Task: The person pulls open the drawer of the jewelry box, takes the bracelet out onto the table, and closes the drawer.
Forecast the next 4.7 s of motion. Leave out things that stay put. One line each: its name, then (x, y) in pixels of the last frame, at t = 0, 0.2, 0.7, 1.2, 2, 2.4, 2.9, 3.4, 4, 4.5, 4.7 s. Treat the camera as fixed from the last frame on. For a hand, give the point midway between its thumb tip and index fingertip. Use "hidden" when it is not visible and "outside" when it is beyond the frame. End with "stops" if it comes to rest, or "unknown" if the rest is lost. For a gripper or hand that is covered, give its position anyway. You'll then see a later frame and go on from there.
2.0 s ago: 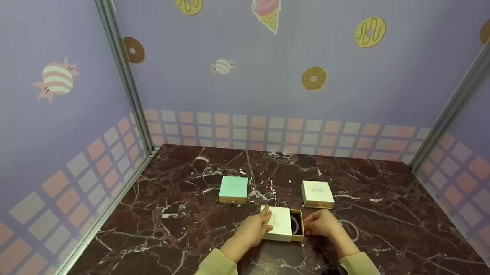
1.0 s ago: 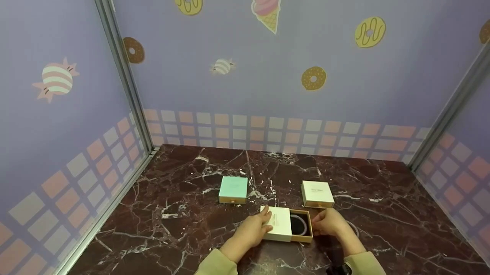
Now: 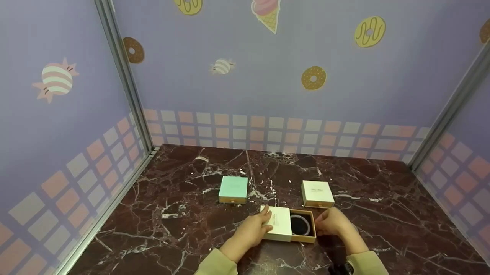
right hand: (313, 224) (314, 224) (313, 224) (315, 224) (316, 224) (316, 218) (312, 204) (304, 206) (300, 210) stops

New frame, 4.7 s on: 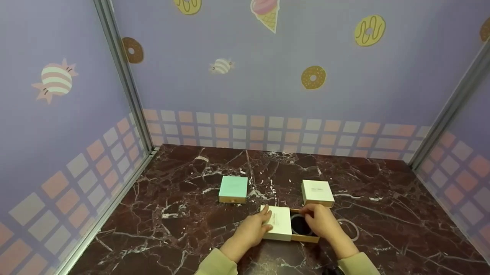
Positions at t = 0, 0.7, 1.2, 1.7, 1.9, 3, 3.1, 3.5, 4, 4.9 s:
translucent pale bangle bracelet: (302, 225) (302, 224) (303, 223) (304, 223) (304, 223) (305, 221) (306, 221) (307, 220) (316, 220) (341, 223)
right hand: (300, 211) (300, 208) (302, 208) (304, 210) (304, 211) (307, 209) (308, 209) (308, 208) (316, 209) (341, 214)

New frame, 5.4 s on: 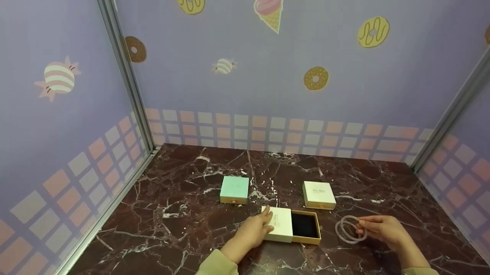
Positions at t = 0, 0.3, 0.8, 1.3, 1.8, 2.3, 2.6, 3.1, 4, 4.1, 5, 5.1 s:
translucent pale bangle bracelet: (354, 228) (361, 229) (373, 231) stops
right hand: (353, 219) (360, 221) (372, 224) stops

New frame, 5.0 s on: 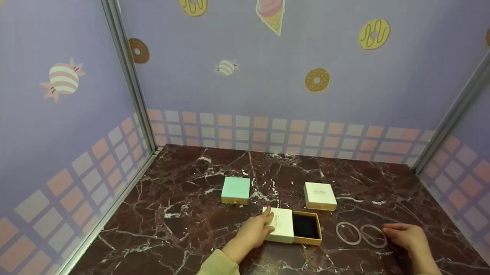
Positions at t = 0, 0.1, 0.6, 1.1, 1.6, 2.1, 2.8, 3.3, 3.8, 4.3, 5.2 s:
right hand: (377, 225) (376, 224) (368, 219) (356, 220) (345, 219) (337, 219) (327, 220) (320, 221) (317, 223) stops

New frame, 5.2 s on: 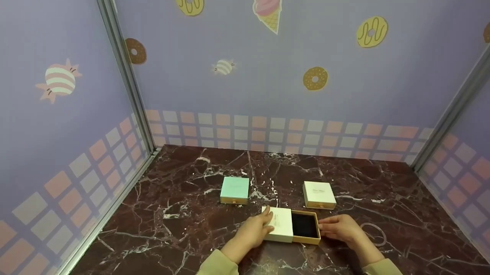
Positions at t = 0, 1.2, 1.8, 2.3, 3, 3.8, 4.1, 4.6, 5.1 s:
right hand: (314, 223) (312, 223) (311, 223) (309, 223) (308, 222) (305, 221) (304, 221) (302, 221) (299, 221)

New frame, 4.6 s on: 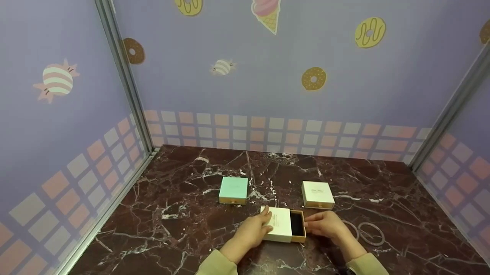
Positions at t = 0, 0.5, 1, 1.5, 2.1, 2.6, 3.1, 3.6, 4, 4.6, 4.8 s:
right hand: (300, 221) (298, 221) (295, 221) (294, 220) (291, 220) (289, 221) (288, 220) (287, 220) (287, 220) (287, 219) (288, 215)

